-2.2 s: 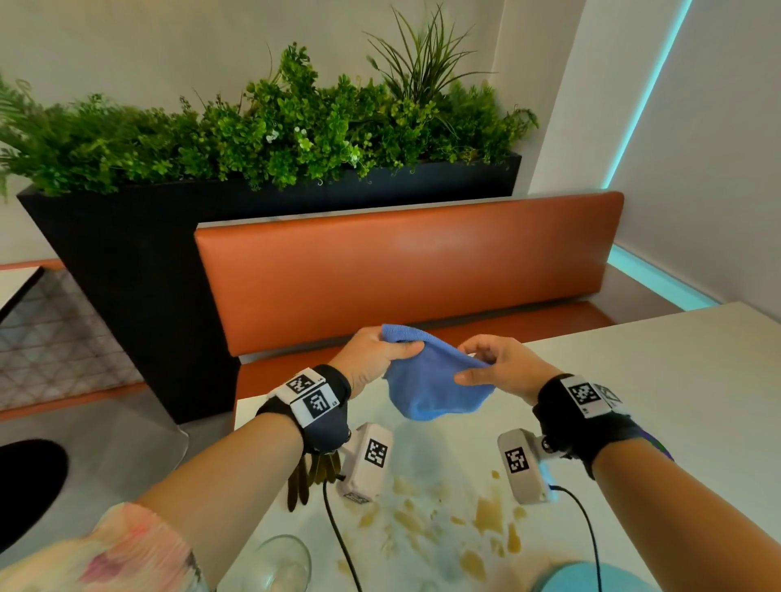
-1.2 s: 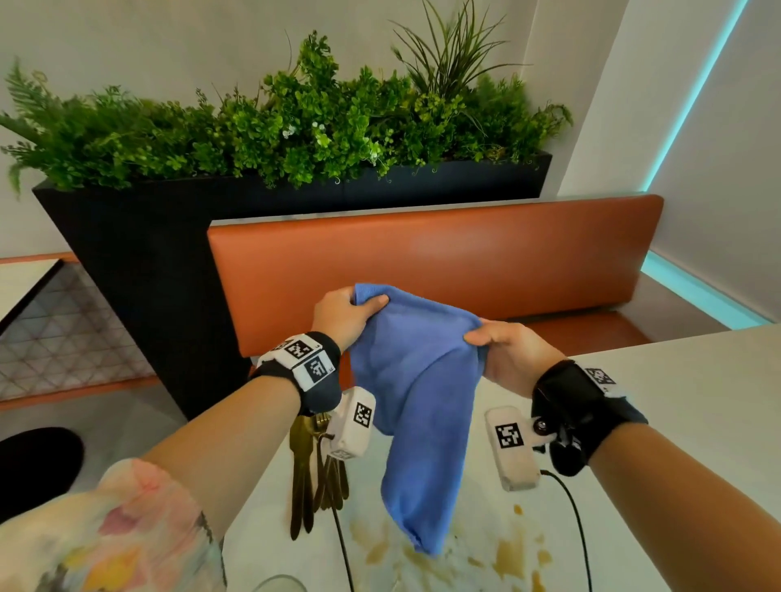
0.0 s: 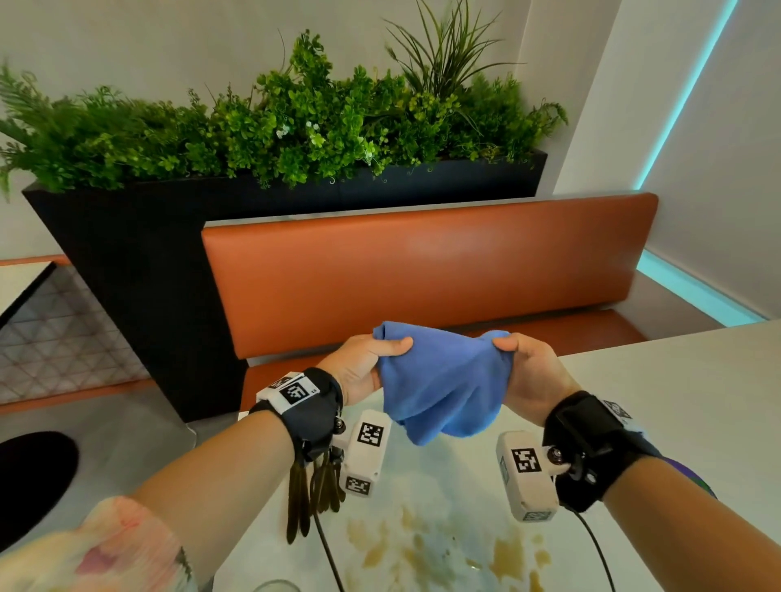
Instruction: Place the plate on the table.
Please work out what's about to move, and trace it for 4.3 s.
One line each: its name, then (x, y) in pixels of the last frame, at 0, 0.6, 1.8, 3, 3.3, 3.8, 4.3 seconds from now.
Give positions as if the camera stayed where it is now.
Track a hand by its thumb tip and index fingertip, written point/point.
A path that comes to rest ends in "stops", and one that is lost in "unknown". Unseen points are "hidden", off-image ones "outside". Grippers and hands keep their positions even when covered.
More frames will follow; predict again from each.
blue cloth: (442, 378) (417, 373) (402, 433) (393, 431) stops
left hand: (412, 340)/(420, 334) (393, 342)/(393, 337) (381, 418)/(384, 416) outside outside (615, 573)/(606, 584) (628, 459)/(630, 473)
right hand: (492, 339)/(471, 342) (450, 335)/(444, 335) (424, 433)/(422, 408) outside outside outside outside

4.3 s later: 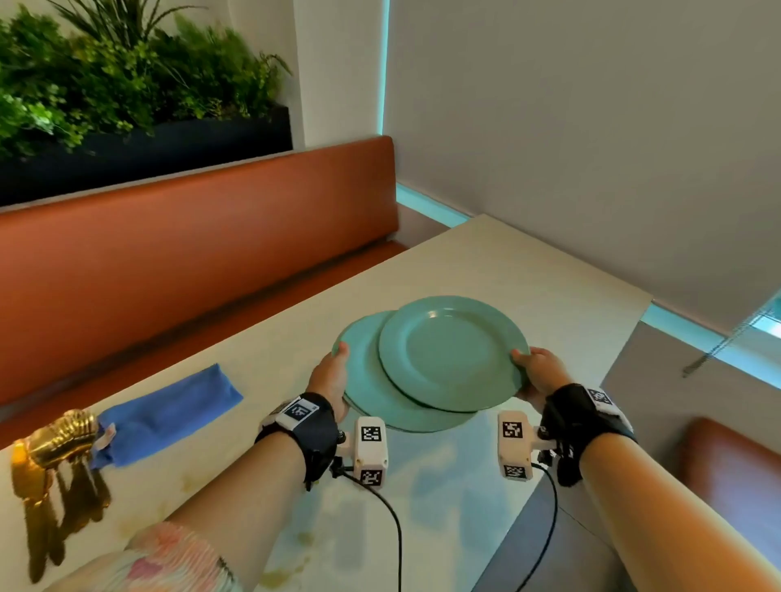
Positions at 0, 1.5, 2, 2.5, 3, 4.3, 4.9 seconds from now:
teal plate: (453, 353) (539, 364) (542, 358) stops
teal plate: (384, 385) (402, 330) (435, 378) (455, 440) (450, 459) (429, 428) (429, 428)
teal plate: hidden hidden hidden (309, 381) (305, 393) (378, 313) (381, 308)
left hand: (345, 342)/(357, 352) (375, 311)/(372, 320) (385, 348)/(394, 359) (251, 370)/(250, 376) (235, 383)/(241, 386) (303, 300)/(313, 314) (292, 325)/(290, 332)
right hand: (512, 354)/(505, 351) (575, 366)/(600, 380) (503, 377)/(495, 380) (519, 460)/(509, 459) (491, 496)/(497, 504) (422, 322)/(416, 321) (409, 321)/(409, 326)

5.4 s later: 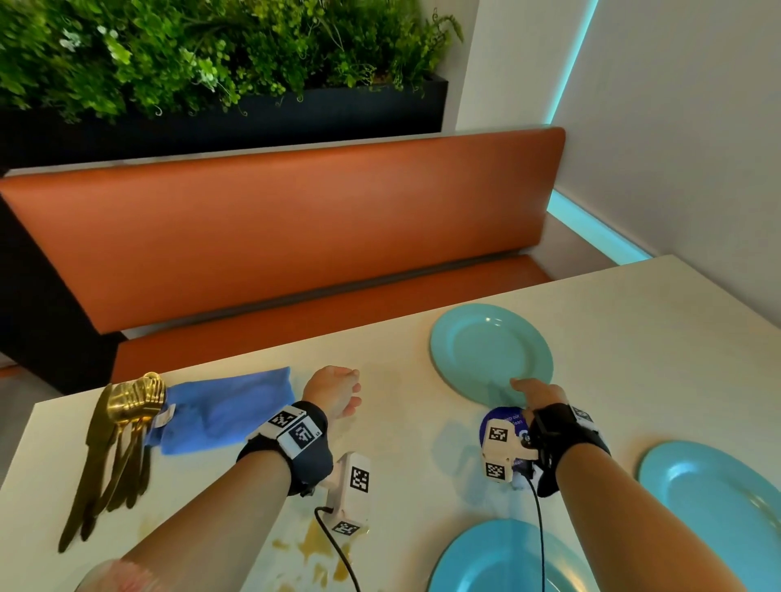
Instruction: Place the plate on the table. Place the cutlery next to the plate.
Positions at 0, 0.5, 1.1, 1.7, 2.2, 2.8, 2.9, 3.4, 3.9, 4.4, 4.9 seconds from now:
bunch of gold cutlery: (118, 449) (118, 449) (116, 426) (127, 424) (121, 423) (92, 429) (99, 426) (115, 424) (113, 394) (283, 346) (378, 411)
left hand: (356, 370)/(355, 373) (256, 405)/(266, 408) (140, 450)/(100, 459) (150, 440)/(143, 453) (133, 454)/(127, 450) (97, 486)/(92, 465) (99, 482)/(88, 457) (111, 477)/(86, 464) (118, 431)/(105, 430) (276, 382)/(269, 384) (374, 462)/(386, 456)
right hand: (507, 382)/(518, 392) (449, 360)/(451, 357) (361, 382)/(357, 377) (376, 393)/(375, 397) (379, 394)/(373, 398) (379, 404)/(378, 408) (380, 405)/(375, 409) (378, 409)/(378, 413) (351, 405)/(346, 410) (271, 374)/(276, 389) (379, 451)/(365, 461)

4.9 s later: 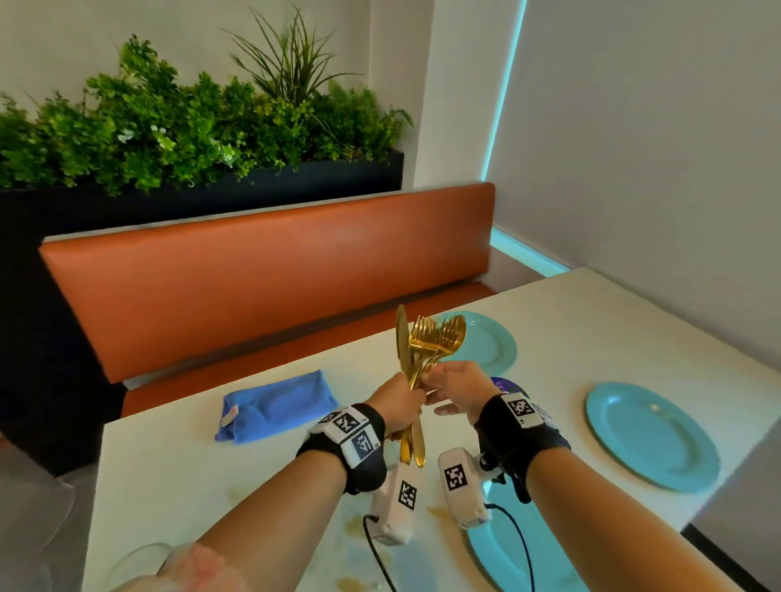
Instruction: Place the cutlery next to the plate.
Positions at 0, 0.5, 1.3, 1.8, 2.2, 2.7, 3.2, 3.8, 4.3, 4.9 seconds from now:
bunch of gold cutlery: (416, 363) (473, 385) (559, 337) (573, 331) (566, 340) (564, 345) (579, 344) (534, 382) (514, 395) (511, 394)
gold spoon: hidden (515, 381) (689, 384) (673, 395) (662, 395) (676, 403) stops
gold fork: hidden hidden (579, 329) (587, 322) (584, 338) (583, 341) (605, 343) (633, 428) (595, 452) (592, 444)
left hand: (421, 391)/(425, 392) (481, 397)/(491, 415) (566, 352)/(570, 355) (570, 350)/(575, 349) (568, 358)/(569, 357) (571, 361)/(572, 362) (589, 365)/(590, 367) (549, 400)/(545, 408) (523, 417)/(522, 417) (520, 413)/(518, 412)
right hand: (427, 377)/(420, 382) (498, 402)/(490, 408) (702, 400)/(694, 405) (693, 411)/(690, 417) (683, 405)/(683, 412) (682, 399)/(681, 401) (588, 355)/(593, 362) (636, 431)/(634, 440) (619, 459)/(617, 461) (621, 451)/(617, 455)

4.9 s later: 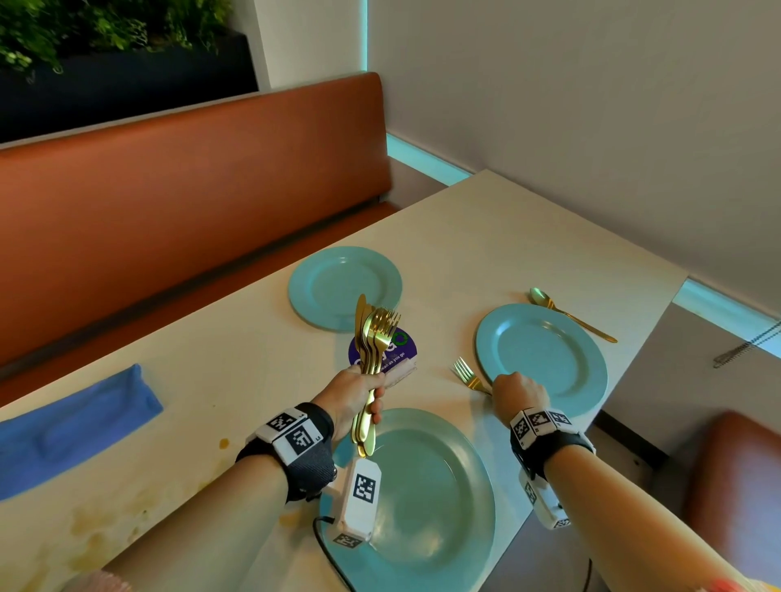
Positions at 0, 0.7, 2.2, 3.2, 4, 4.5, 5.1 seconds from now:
bunch of gold cutlery: (371, 354) (380, 351) (188, 464) (245, 438) (269, 377) (169, 312) (175, 311)
gold fork: hidden hidden hidden (279, 419) (291, 412) (304, 322) (272, 302)
left hand: (382, 376)/(380, 374) (382, 378)/(388, 380) (210, 498)/(202, 513) (262, 472)/(263, 476) (271, 402)/(278, 412) (182, 326)/(187, 332) (191, 324)/(195, 333)
right hand: (505, 388)/(502, 390) (417, 360)/(427, 378) (313, 589)/(329, 560) (285, 473)/(297, 489) (295, 398)/(291, 400) (308, 314)/(314, 321) (284, 300)/(287, 307)

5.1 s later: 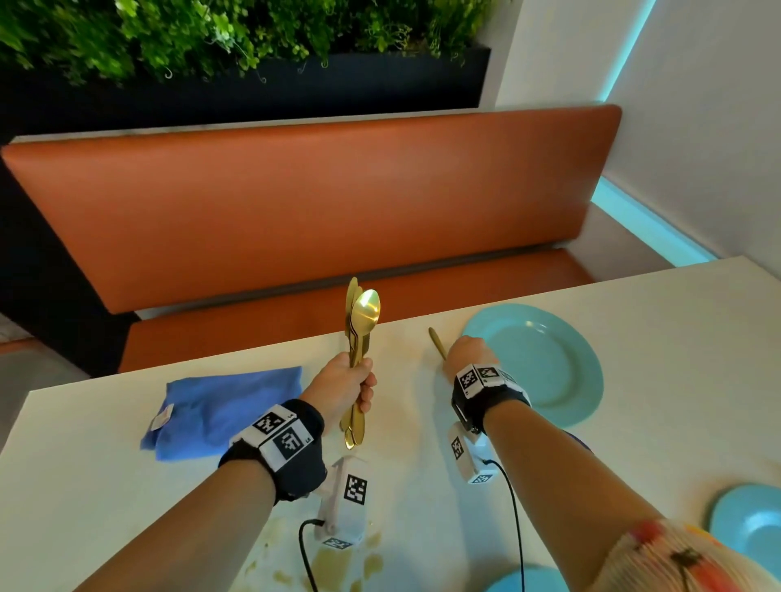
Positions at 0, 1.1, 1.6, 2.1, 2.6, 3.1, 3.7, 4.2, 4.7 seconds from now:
bunch of gold cutlery: (359, 339) (413, 368) (487, 466) (509, 487) (504, 486) (506, 496) (498, 525) (481, 508) (464, 354)
gold fork: (442, 349) hidden (471, 396) stops
gold spoon: hidden (434, 360) (673, 555) outside outside outside stops
gold spoon: hidden hidden (500, 445) (538, 467) (532, 476) (541, 496) (535, 515) (538, 514) (555, 389)
left hand: (368, 358)/(370, 370) (418, 399)/(434, 398) (503, 500)/(514, 507) (526, 515)/(529, 526) (521, 517)/(524, 528) (515, 523)/(518, 543) (485, 583)/(511, 582) (464, 554)/(481, 566) (463, 378)/(469, 383)
right hand: (459, 356)/(457, 363) (431, 385)/(424, 393) (675, 554)/(674, 570) outside outside outside (531, 554)/(527, 563) (494, 548)/(482, 524) (587, 403)/(579, 398)

